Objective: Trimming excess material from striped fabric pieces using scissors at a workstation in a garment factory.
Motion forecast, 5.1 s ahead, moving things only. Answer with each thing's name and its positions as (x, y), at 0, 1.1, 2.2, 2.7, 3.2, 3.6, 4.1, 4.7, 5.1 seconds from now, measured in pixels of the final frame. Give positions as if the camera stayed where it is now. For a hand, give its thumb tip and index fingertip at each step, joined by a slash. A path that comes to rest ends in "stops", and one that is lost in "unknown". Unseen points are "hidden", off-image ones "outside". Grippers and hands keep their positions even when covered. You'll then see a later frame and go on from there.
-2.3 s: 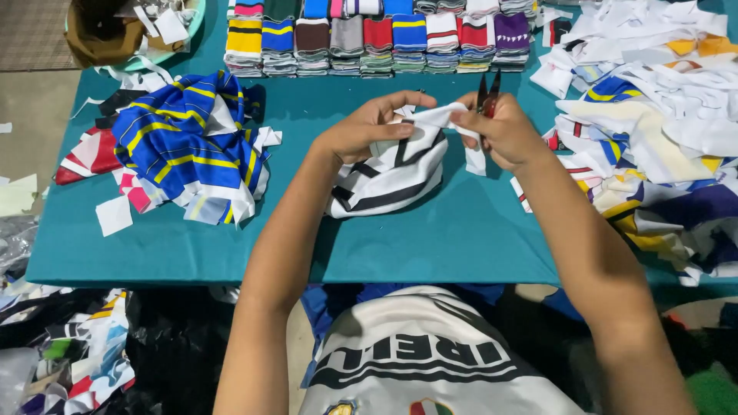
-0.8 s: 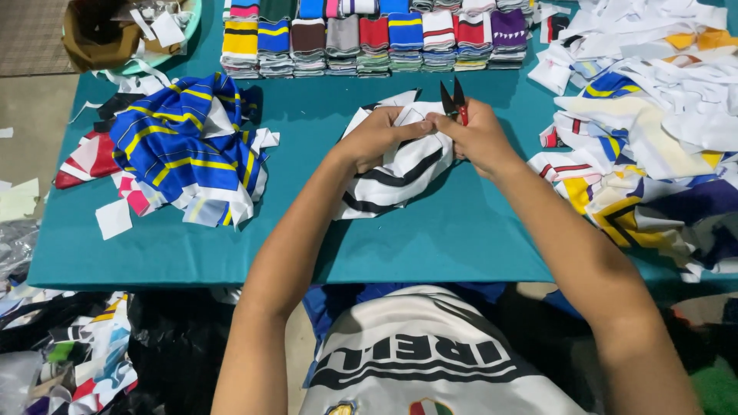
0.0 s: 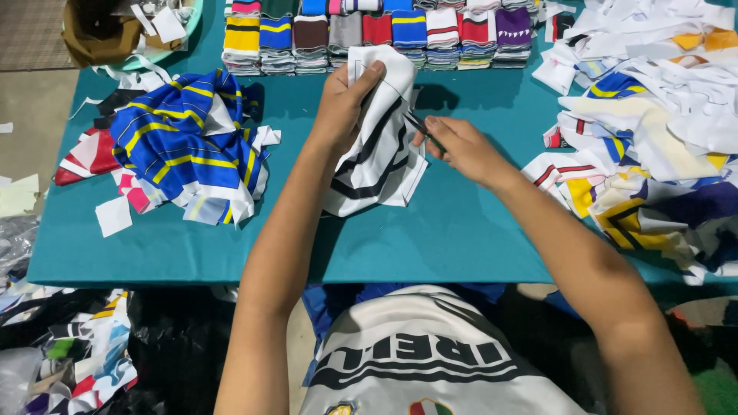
red-handled thread snips: (422, 129) (432, 120) stops
left hand: (381, 65)/(386, 63) (409, 86)/(405, 84) (412, 107)/(405, 80) (410, 106)/(404, 73) (415, 117)/(412, 76) (413, 112)/(409, 70) (414, 114)/(410, 75) (416, 115)/(413, 73) (425, 122)/(423, 78)
right hand: (426, 117)/(417, 147) (433, 110)/(433, 132) (433, 112)/(433, 141) stops

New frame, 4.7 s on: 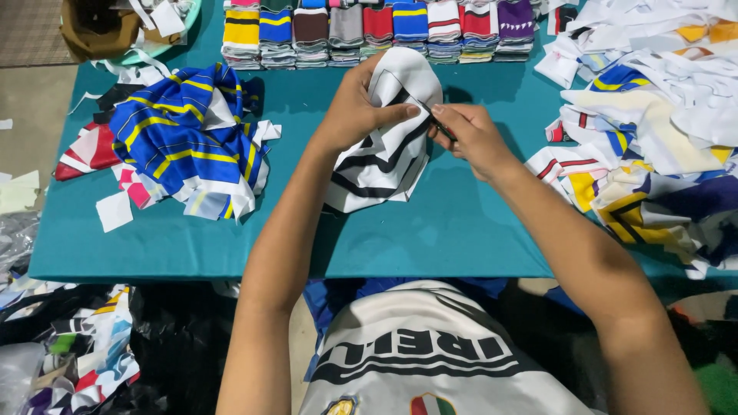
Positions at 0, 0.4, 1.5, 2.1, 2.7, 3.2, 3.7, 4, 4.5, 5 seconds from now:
white fabric with black stripes: (385, 138) (388, 144) (387, 140) (393, 150) (395, 152) (398, 152) (397, 151) (398, 151) (399, 156) (399, 157)
left hand: (419, 107)/(415, 64) (428, 115)/(426, 70) (418, 102)/(412, 42) (427, 114)/(433, 62) (432, 124)/(437, 69) (437, 126)/(440, 62) (437, 125)/(435, 55) (439, 127)/(436, 51) (443, 136)/(445, 57) (444, 137)/(447, 59)
right hand: (433, 106)/(430, 135) (432, 109)/(433, 133) (432, 108)/(431, 133) (433, 104)/(437, 129) (433, 102)/(444, 131) (435, 101)/(441, 130) (434, 102)/(433, 127) (438, 99)/(441, 125) (438, 99)/(442, 128) (437, 99)/(446, 132)

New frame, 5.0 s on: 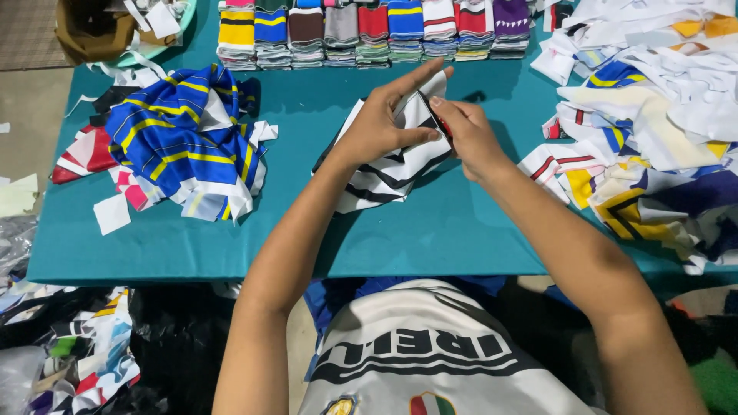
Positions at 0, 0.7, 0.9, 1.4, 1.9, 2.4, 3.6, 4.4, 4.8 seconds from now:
white fabric with black stripes: (395, 157) (395, 157) (395, 156) (396, 156) (395, 157) (375, 150) (403, 136) (457, 84) (445, 132)
red-handled thread snips: (437, 118) (436, 118) (437, 117) (437, 117) (445, 107) (433, 136) (483, 80) (633, 34) (646, 37)
left hand: (440, 136)/(442, 57) (439, 138)/(444, 61) (440, 128)/(439, 57) (430, 110)/(433, 58) (433, 116)/(436, 60) (369, 72)/(373, 80) (436, 106)/(436, 54) (355, 123)/(352, 83) (354, 147)/(349, 126)
right hand: (433, 97)/(443, 130) (433, 98)/(439, 129) (434, 98)/(444, 129) (434, 98)/(429, 122) (446, 84)/(435, 117) (435, 143)/(425, 133) (458, 85)/(462, 85) (604, 28)/(616, 20) (607, 33)/(621, 33)

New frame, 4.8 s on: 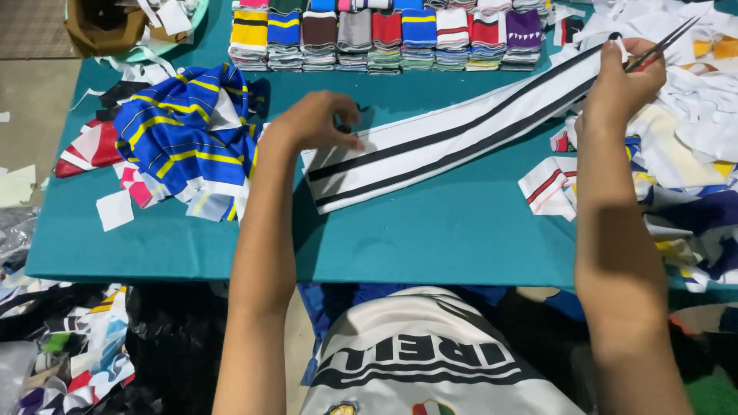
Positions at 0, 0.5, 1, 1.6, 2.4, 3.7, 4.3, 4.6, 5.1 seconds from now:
white fabric with black stripes: (452, 136) (450, 84) (419, 138) (420, 141) (405, 135) (368, 130) (371, 135) (382, 142) (414, 101)
red-handled thread snips: (653, 51) (669, 40) (592, 53) (573, 74) (526, 85) (474, 107) (479, 108) (466, 110) (526, 90)
left hand: (361, 147)/(357, 126) (315, 68)/(311, 64) (303, 106)/(304, 74) (305, 117)/(299, 116) (366, 84)/(354, 91) (432, 133)/(413, 116) (395, 140)/(420, 104) (430, 148)/(423, 119) (357, 73)/(358, 84)
right hand: (615, 45)/(629, 46) (628, 34)/(641, 38) (556, 69)/(571, 60) (548, 88)/(570, 74) (501, 108)/(536, 107) (461, 112)/(454, 100) (450, 131)/(466, 126) (443, 142)/(443, 124) (510, 79)/(514, 79)

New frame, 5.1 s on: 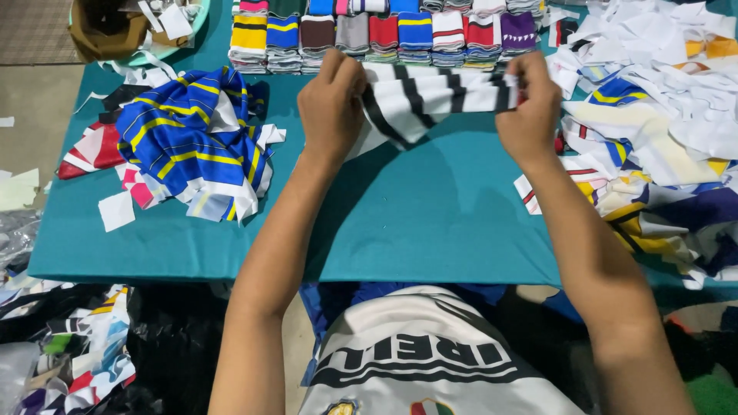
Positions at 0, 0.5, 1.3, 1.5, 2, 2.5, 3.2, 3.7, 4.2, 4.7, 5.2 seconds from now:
white fabric with black stripes: (409, 101) (441, 121) (449, 94) (453, 108) (420, 112) (417, 116) (418, 123) (420, 119) (416, 113) (410, 114) (411, 101)
red-handled thread snips: (520, 90) (502, 83) (563, 85) (551, 92) (507, 84) (502, 79) (504, 87) (502, 85) (506, 85) (468, 128) (495, 85)
left hand: (353, 74)/(355, 85) (433, 121)/(442, 161) (431, 127)/(431, 136) (417, 100)/(420, 85) (400, 94)/(396, 76) (405, 109)/(371, 123) (400, 99)/(396, 95) (427, 114)/(431, 114) (388, 88)/(379, 109) (387, 101)/(388, 90) (391, 97)/(390, 85)
right hand: (505, 79)/(508, 79) (493, 90)/(487, 117) (546, 90)/(538, 39) (521, 95)/(510, 64) (487, 100)/(477, 90) (490, 77)/(477, 90) (474, 98)/(494, 95) (470, 105)/(481, 103) (473, 99)/(482, 92) (442, 157)/(458, 136) (487, 81)/(488, 68)

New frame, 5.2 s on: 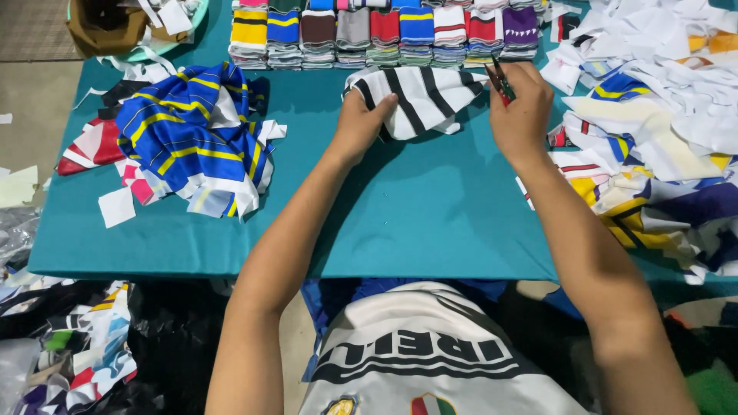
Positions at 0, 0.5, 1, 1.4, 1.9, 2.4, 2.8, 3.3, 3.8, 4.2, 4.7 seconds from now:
red-handled thread snips: (499, 83) (493, 93) (468, 114) (443, 129) (439, 138) (436, 138) (445, 131) (442, 127) (471, 112) (489, 107) (498, 105)
left hand: (395, 95)/(394, 83) (405, 102)/(379, 114) (404, 106)/(401, 115) (390, 103)/(392, 110) (413, 114)/(409, 119) (411, 126)/(413, 127) (423, 130)/(418, 121) (414, 115)/(406, 111) (412, 102)/(382, 83) (427, 104)/(362, 44) (432, 120)/(438, 90)
right hand: (491, 79)/(492, 66) (485, 90)/(482, 83) (452, 103)/(459, 97) (427, 119)/(429, 99) (424, 133)/(417, 99) (420, 144)/(421, 102) (441, 134)/(427, 103) (438, 129)/(430, 91) (441, 113)/(449, 71) (459, 110)/(457, 86) (471, 99)/(472, 62)

